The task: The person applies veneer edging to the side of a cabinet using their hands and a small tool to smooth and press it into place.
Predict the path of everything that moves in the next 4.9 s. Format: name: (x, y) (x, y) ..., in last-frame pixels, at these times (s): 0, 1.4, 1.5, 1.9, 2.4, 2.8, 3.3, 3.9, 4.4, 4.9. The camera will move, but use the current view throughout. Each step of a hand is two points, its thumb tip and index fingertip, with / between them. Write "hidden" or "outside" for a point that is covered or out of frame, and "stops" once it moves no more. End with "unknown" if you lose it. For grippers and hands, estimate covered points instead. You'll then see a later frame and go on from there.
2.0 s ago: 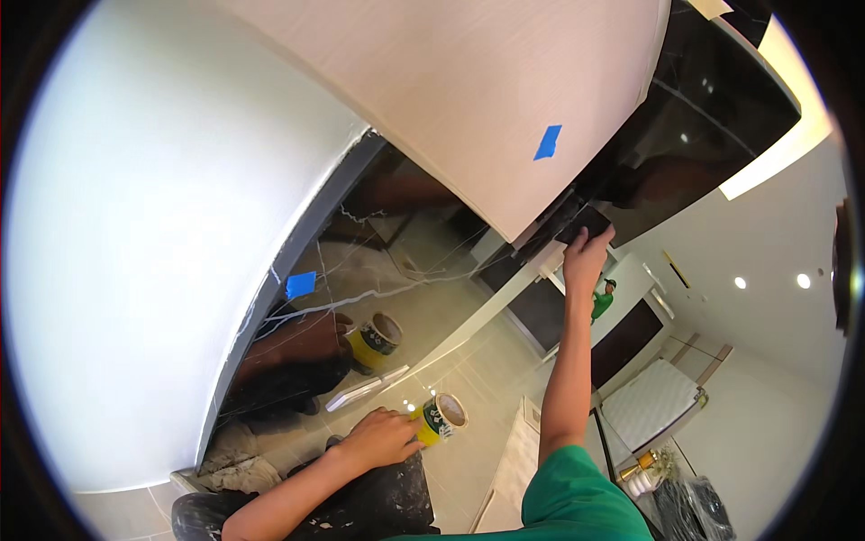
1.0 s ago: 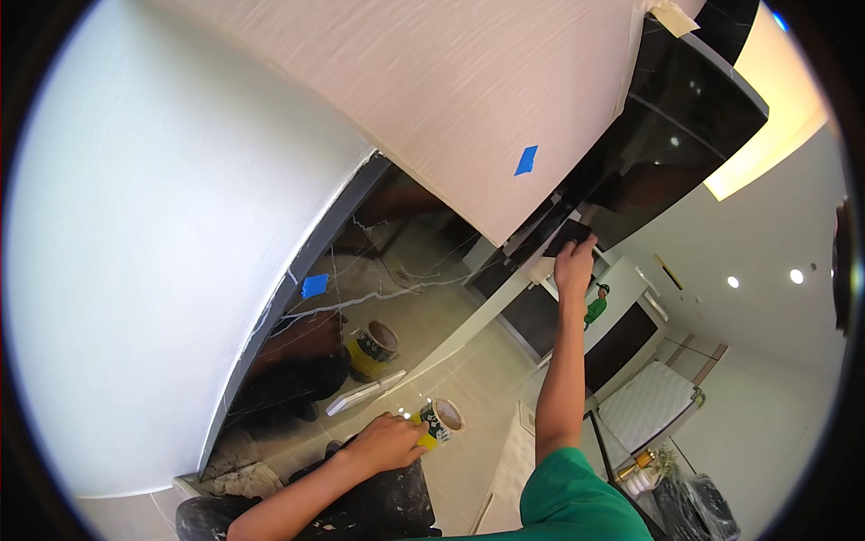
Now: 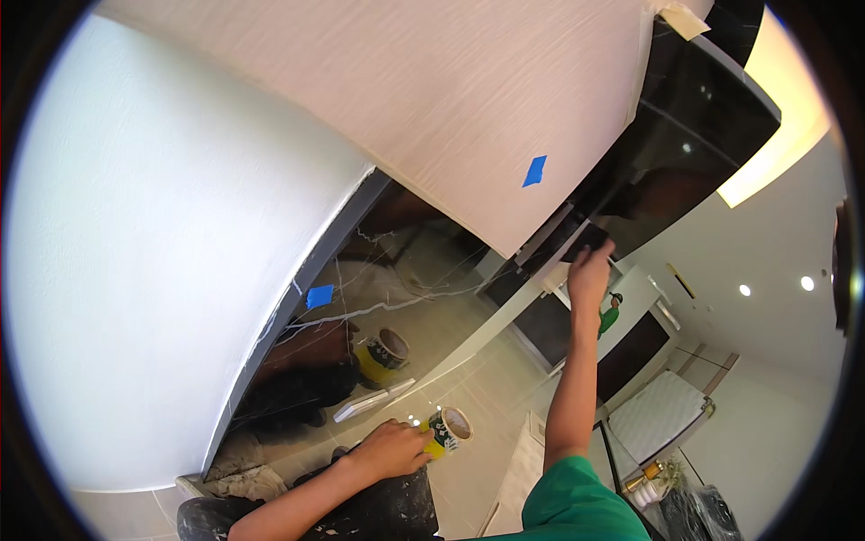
small dark piece of sandpaper: (584, 242) (605, 227) (602, 227) (610, 227) (596, 218) (581, 223) (610, 214) (580, 224) (599, 214) (586, 218)
left hand: (429, 456)/(426, 440) (420, 456)/(416, 443) (420, 456)/(416, 442) (426, 463)/(422, 449) (421, 462)/(416, 447) (413, 458)/(408, 443) (413, 440)/(412, 417) (411, 441)/(408, 425) (415, 443)/(415, 422) (412, 444)/(408, 426)
right hand: (585, 245)/(607, 239) (607, 250)/(601, 236) (601, 248)/(598, 236) (594, 253)/(587, 242) (585, 241)/(583, 238) (583, 242)/(582, 239) (594, 246)/(588, 236) (582, 245)/(578, 241) (595, 240)/(592, 239) (587, 240)/(586, 237)

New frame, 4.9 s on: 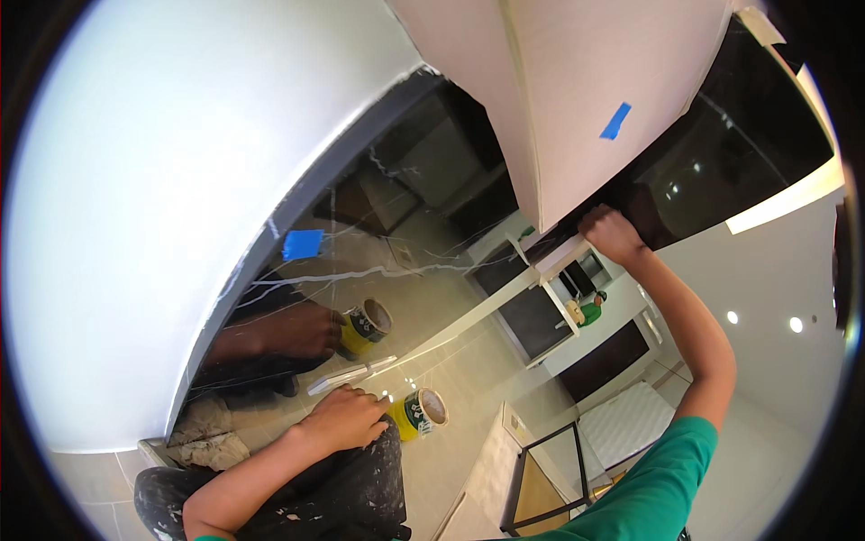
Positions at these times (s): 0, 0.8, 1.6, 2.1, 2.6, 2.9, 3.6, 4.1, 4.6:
small dark piece of sandpaper: (595, 214) (610, 220) (608, 212) (595, 212) (602, 199) (592, 210) (610, 210) (594, 211) (587, 242)
right hand: (593, 236)/(592, 233) (600, 241)/(598, 238) (608, 242)/(601, 227) (595, 232)/(593, 227) (599, 222)/(598, 220) (590, 230)/(591, 232) (602, 231)/(602, 228) (589, 232)/(591, 232) (585, 276)/(583, 271)

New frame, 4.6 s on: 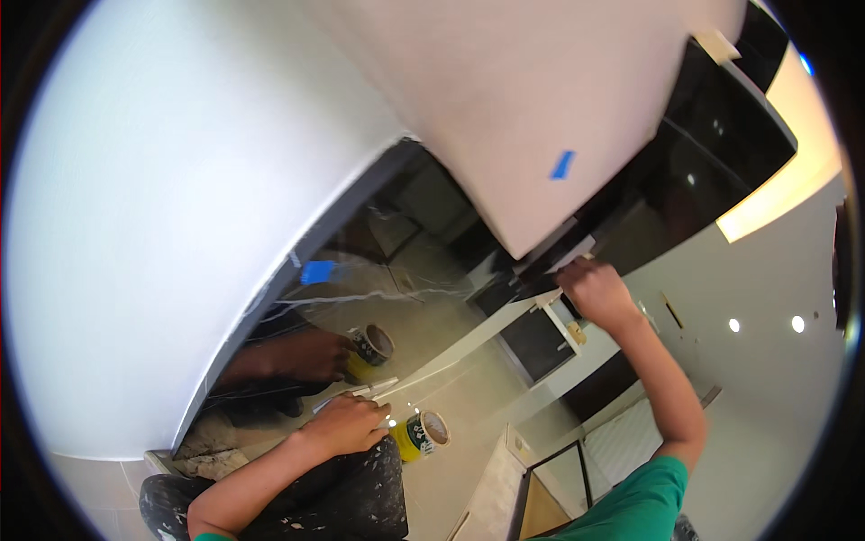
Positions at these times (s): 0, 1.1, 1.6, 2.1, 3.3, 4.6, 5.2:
small dark piece of sandpaper: (573, 260) outside outside outside (480, 195) (476, 197) (498, 198)
left hand: (385, 432)/(380, 419) (445, 252)/(428, 225) (390, 212)/(373, 195) (401, 186)/(399, 180) (450, 238)/(463, 228) (424, 270)/(448, 261) (422, 268)/(444, 260)
right hand: (573, 292)/(571, 288) outside outside outside (477, 202)/(482, 207) (472, 199)/(482, 205) (488, 198)/(503, 200)

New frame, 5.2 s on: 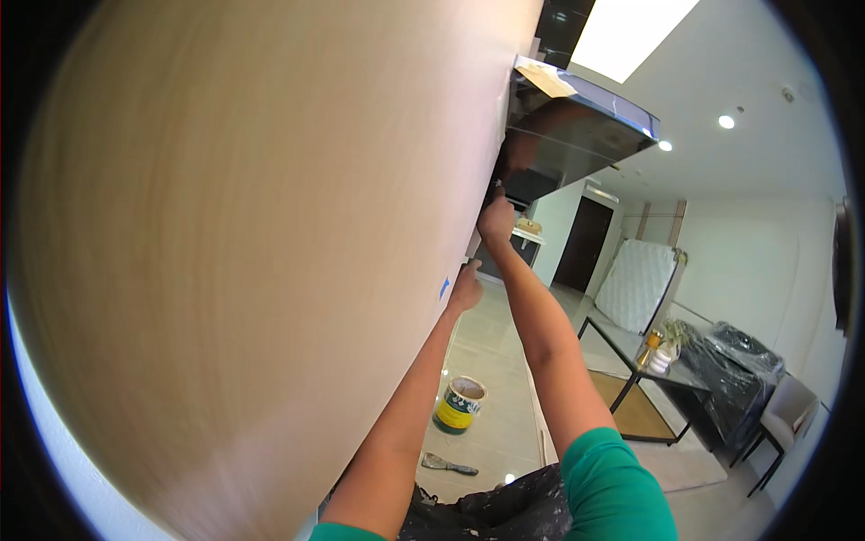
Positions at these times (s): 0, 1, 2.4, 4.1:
small dark piece of sandpaper: (491, 195) (486, 221) hidden hidden
left hand: (471, 280)/(476, 262) (475, 287)/(480, 274) (458, 306)/(468, 288) (483, 272)/(477, 262)
right hand: (484, 199)/(494, 194) (486, 222)/(496, 214) (470, 233)/(477, 221) (480, 229)/(481, 229)

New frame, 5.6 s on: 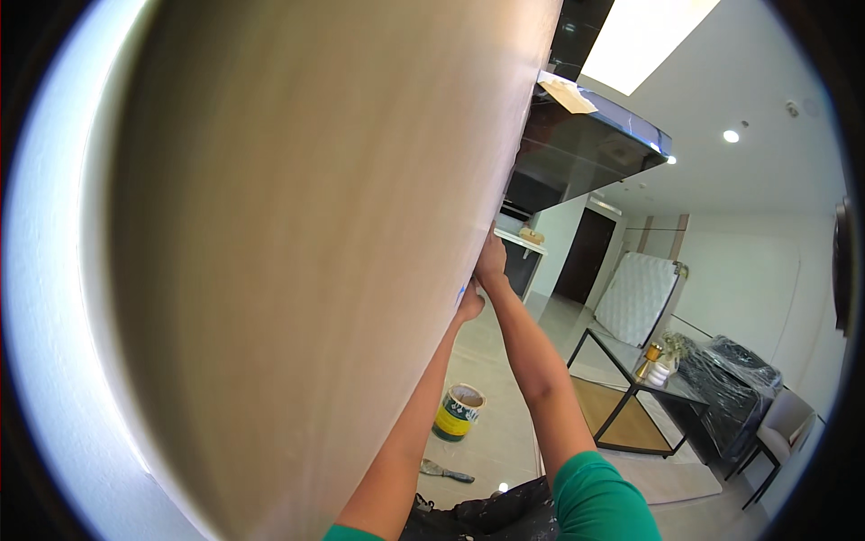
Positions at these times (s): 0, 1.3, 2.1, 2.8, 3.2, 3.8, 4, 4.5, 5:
left hand: (483, 291)/(485, 287) (478, 295)/(481, 286) (485, 305)/(488, 296) (474, 309)/(480, 299) (473, 312)/(482, 298) (473, 318)/(481, 306) (471, 314)/(480, 305) (467, 317)/(476, 307) (479, 316)/(488, 304)
right hand: (480, 240)/(490, 224) (486, 218)/(492, 207) (488, 227)/(499, 214) (482, 219)/(483, 215) (482, 226)/(488, 216) (484, 220)/(487, 210) (481, 220)/(484, 212) (484, 251)/(494, 238) (492, 233)/(497, 219)

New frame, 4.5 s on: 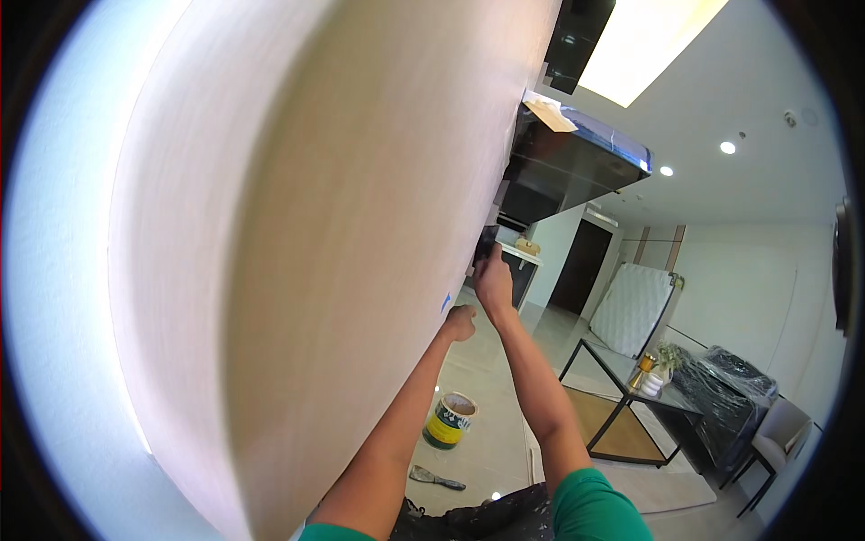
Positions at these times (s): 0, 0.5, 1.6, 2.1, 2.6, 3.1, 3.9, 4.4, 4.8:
small dark piece of sandpaper: (485, 245) hidden hidden hidden (487, 260) (487, 263) (488, 267) (482, 271) (488, 254)
left hand: (461, 325)/(471, 314) (473, 324)/(483, 312) (467, 331)/(476, 319) (448, 326)/(456, 314) (459, 333)/(470, 321) (462, 333)/(472, 322) (481, 304)/(461, 280) (482, 289)/(472, 264) (488, 279)/(471, 253)
right hand: (479, 260)/(489, 247) (489, 241)/(495, 228) (480, 253)/(487, 237) (467, 238)/(471, 226) (476, 268)/(489, 248) (479, 249)/(483, 233) (492, 278)/(505, 252) (484, 281)/(492, 281) (487, 258)/(490, 264)

